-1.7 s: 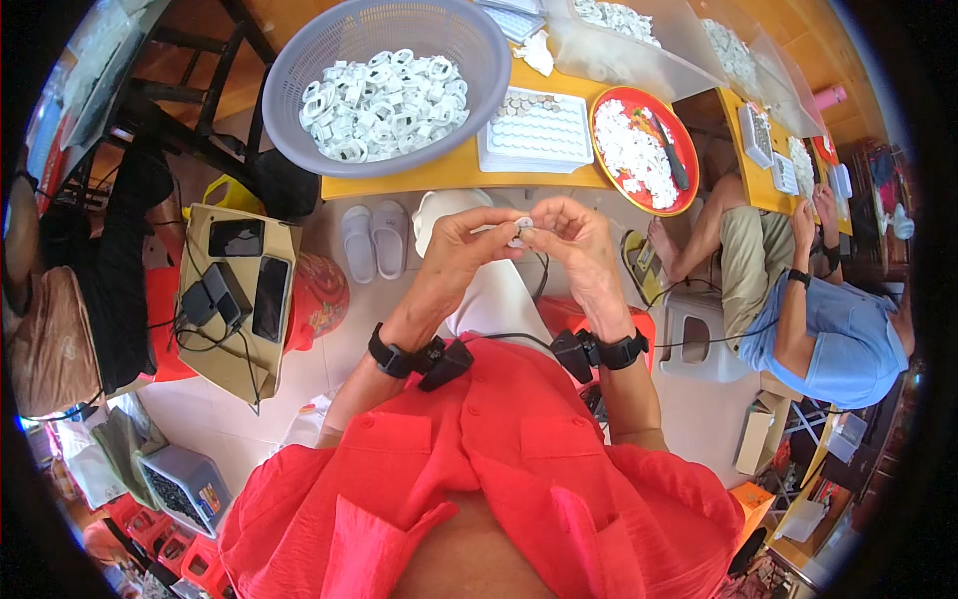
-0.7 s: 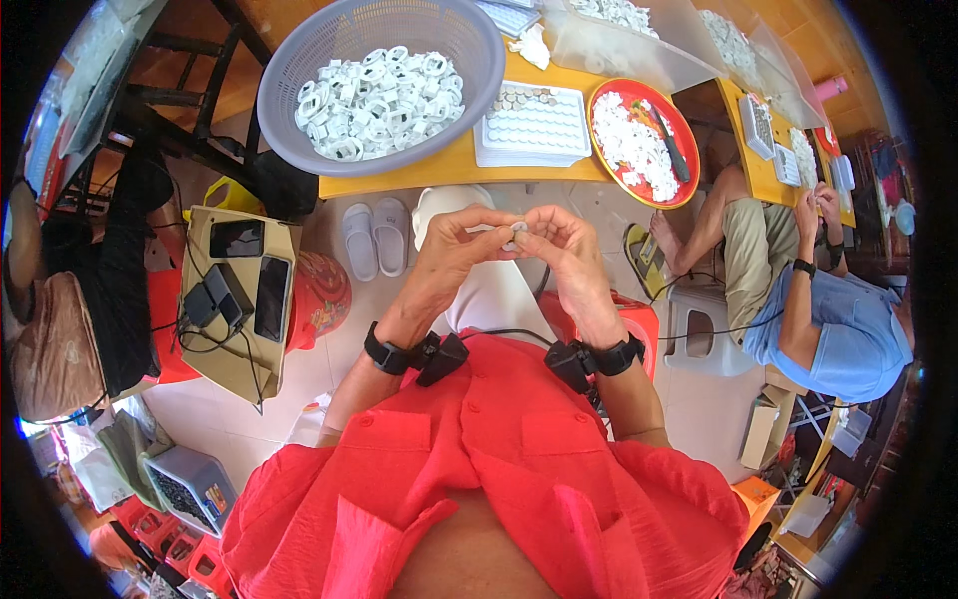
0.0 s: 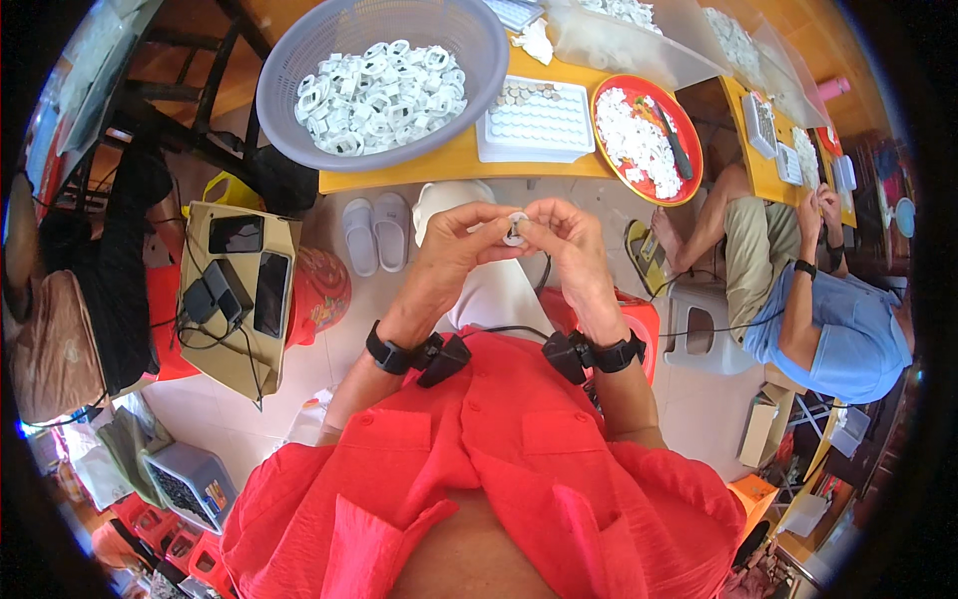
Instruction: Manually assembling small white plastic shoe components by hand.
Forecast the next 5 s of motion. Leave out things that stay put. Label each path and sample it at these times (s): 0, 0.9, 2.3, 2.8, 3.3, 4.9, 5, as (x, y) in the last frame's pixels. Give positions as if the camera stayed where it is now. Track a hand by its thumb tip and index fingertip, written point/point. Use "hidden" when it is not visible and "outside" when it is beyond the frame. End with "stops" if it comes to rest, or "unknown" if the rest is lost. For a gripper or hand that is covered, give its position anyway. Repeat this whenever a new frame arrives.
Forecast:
small white plastic cover: hidden hidden hidden (627, 162) (519, 233) (524, 226) (524, 226)
right hand: (522, 223)/(519, 220) (528, 221)/(525, 216) (625, 173)/(632, 167) (638, 165)/(635, 161) (534, 236)/(530, 220) (529, 235)/(536, 219) (531, 234)/(538, 219)

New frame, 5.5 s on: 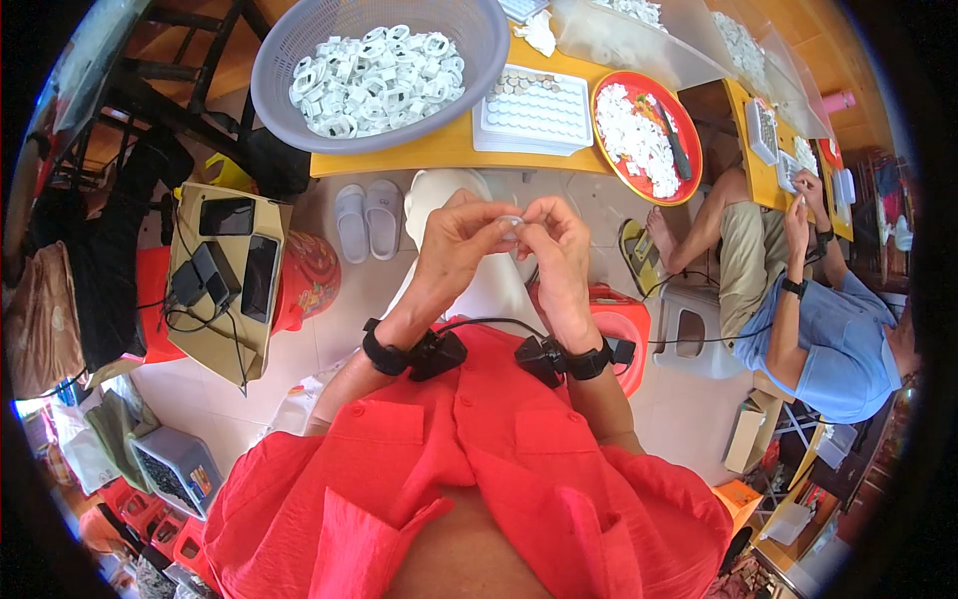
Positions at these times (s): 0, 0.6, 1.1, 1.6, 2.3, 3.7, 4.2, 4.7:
round white plastic housing: (510, 228) (509, 197) (521, 206) (502, 182) (496, 186) (515, 184) (527, 182) (514, 188)
left hand: (509, 223)/(519, 209) (489, 194)/(497, 187) (510, 208)/(514, 198) (485, 191)/(497, 165) (483, 200)/(495, 169) (499, 197)/(513, 163) (513, 198)/(515, 163) (499, 194)/(506, 174)
right hand: (521, 225)/(526, 222) (505, 211)/(514, 203) (528, 215)/(527, 201) (516, 191)/(513, 170) (512, 196)/(513, 175) (523, 193)/(526, 175) (535, 198)/(541, 179) (518, 208)/(530, 196)

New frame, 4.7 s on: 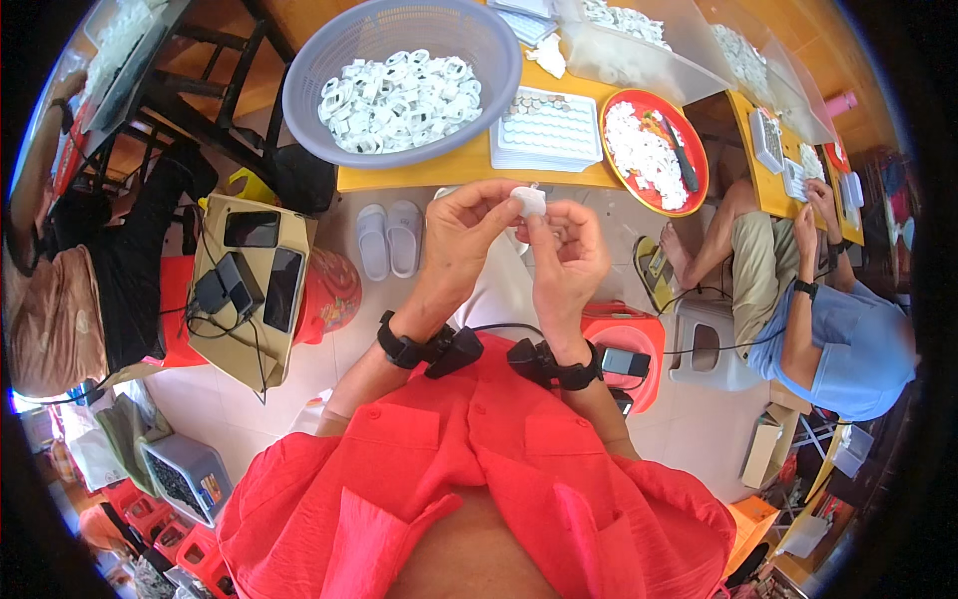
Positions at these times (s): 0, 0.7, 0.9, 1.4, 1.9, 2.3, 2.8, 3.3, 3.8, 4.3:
round white plastic housing: (528, 201) (674, 32) hidden hidden hidden hidden hidden hidden hidden hidden
round white plastic housing: hidden hidden hidden hidden (439, 75) (519, 173) (526, 176) (528, 215) (533, 249) (510, 237)
left hand: (515, 206)/(521, 188) (515, 252)/(525, 249) (511, 246)/(523, 248) (507, 241)/(519, 249) (499, 240)/(514, 246) (474, 178)/(478, 155) (511, 175)/(513, 161) (510, 196)/(526, 191) (520, 220)/(540, 225) (495, 212)/(520, 217)
right hand: (533, 220)/(544, 208) (680, 48)/(683, 40) (602, 31)/(602, 19) (461, 112)/(450, 101) (454, 79)/(446, 77) (533, 165)/(510, 151) (549, 177)/(535, 169) (542, 212)/(536, 194) (551, 234)/(548, 223) (574, 101)/(572, 93)

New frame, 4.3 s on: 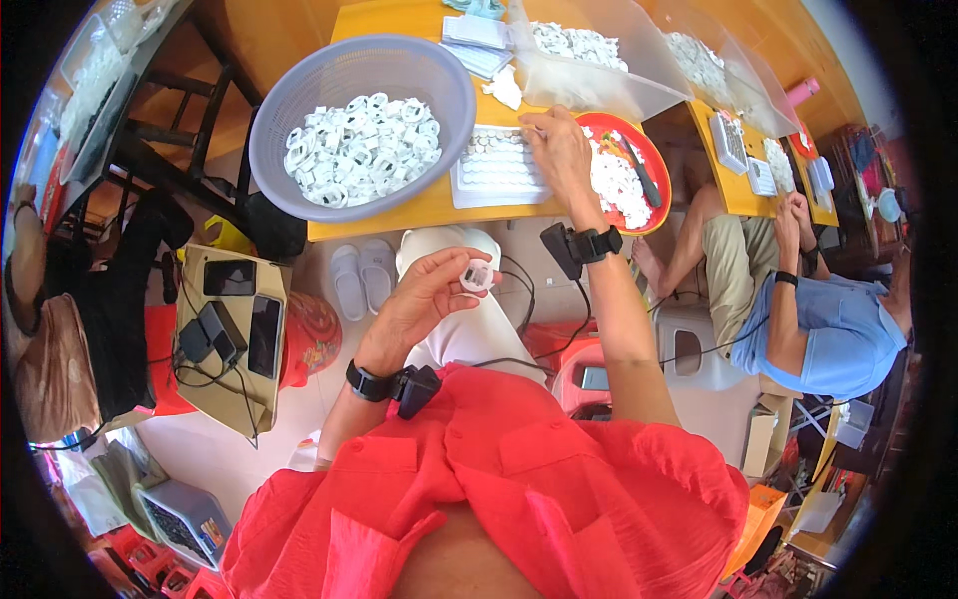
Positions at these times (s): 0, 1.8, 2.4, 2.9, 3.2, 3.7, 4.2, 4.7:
round white plastic housing: (476, 276) (480, 255) (474, 256) (473, 254) (477, 252) (478, 256) (479, 270) (485, 275)
silver button cell battery: hidden hidden hidden (521, 148) (493, 242) (480, 258) hidden hidden
left hand: (460, 253)/(485, 255) (469, 245)/(483, 239) (453, 242)/(474, 236) (452, 242)/(471, 237) (457, 242)/(476, 237) (462, 244)/(477, 239) (470, 251)/(482, 250) (479, 257)/(488, 255)
right hand: (531, 132)/(529, 124) (501, 265)/(498, 255) (532, 138)/(536, 130) (530, 150)/(526, 143) (506, 248)/(506, 242) (498, 258)/(497, 252) (496, 266)/(494, 259) (501, 271)/(497, 262)

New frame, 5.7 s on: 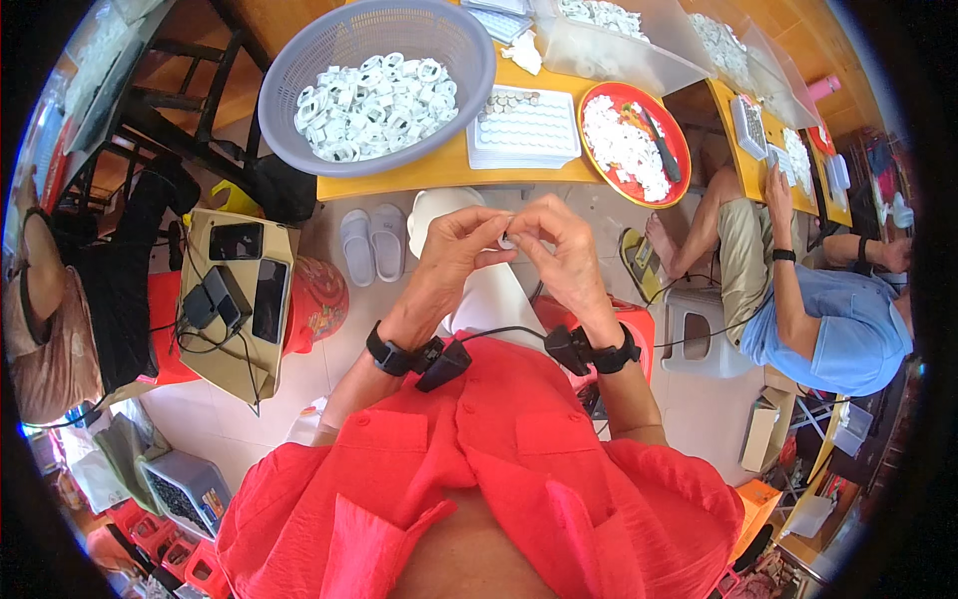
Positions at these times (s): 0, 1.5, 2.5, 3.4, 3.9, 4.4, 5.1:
small white plastic cover: hidden hidden hidden (617, 157) (590, 176) (512, 223) (511, 230)
left hand: (498, 220)/(511, 220) (515, 236)/(526, 236) (491, 229)/(503, 231) (491, 231)/(505, 232) (486, 211)/(503, 213) (489, 201)/(508, 204) (497, 207)/(513, 209)
right hand: (518, 236)/(518, 230) (523, 249)/(531, 234) (600, 168)/(604, 164) (626, 158)/(627, 148) (604, 177)/(599, 165) (525, 231)/(520, 215) (526, 231)/(524, 215)

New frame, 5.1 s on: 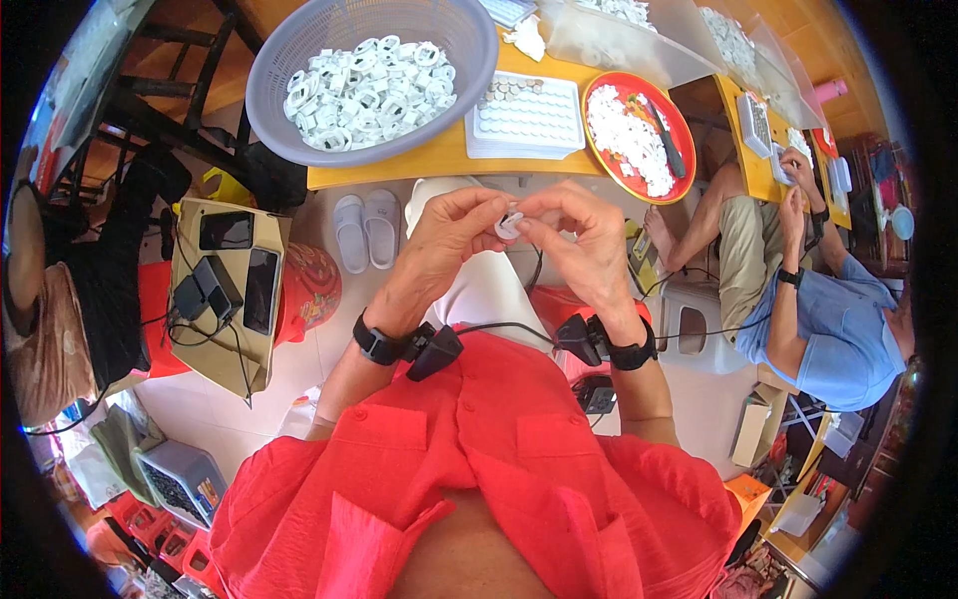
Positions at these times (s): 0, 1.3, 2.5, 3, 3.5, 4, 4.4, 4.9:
round white plastic housing: (507, 225) (515, 218) (524, 221) (522, 224) (532, 218) (525, 206) (517, 210) outside
left hand: (496, 199)/(512, 202) (511, 213)/(520, 204) (520, 229)/(525, 206) (513, 233)/(522, 209) (517, 226)/(527, 199) (512, 215)/(517, 196) (506, 218)/(510, 198) (373, 397)/(535, 345)
right hand: (526, 226)/(525, 210) (529, 222)/(533, 211) (536, 221)/(537, 212) (536, 226)/(535, 216) (546, 219)/(545, 208) (536, 223)/(543, 217) (527, 226)/(535, 224) outside/(663, 1)

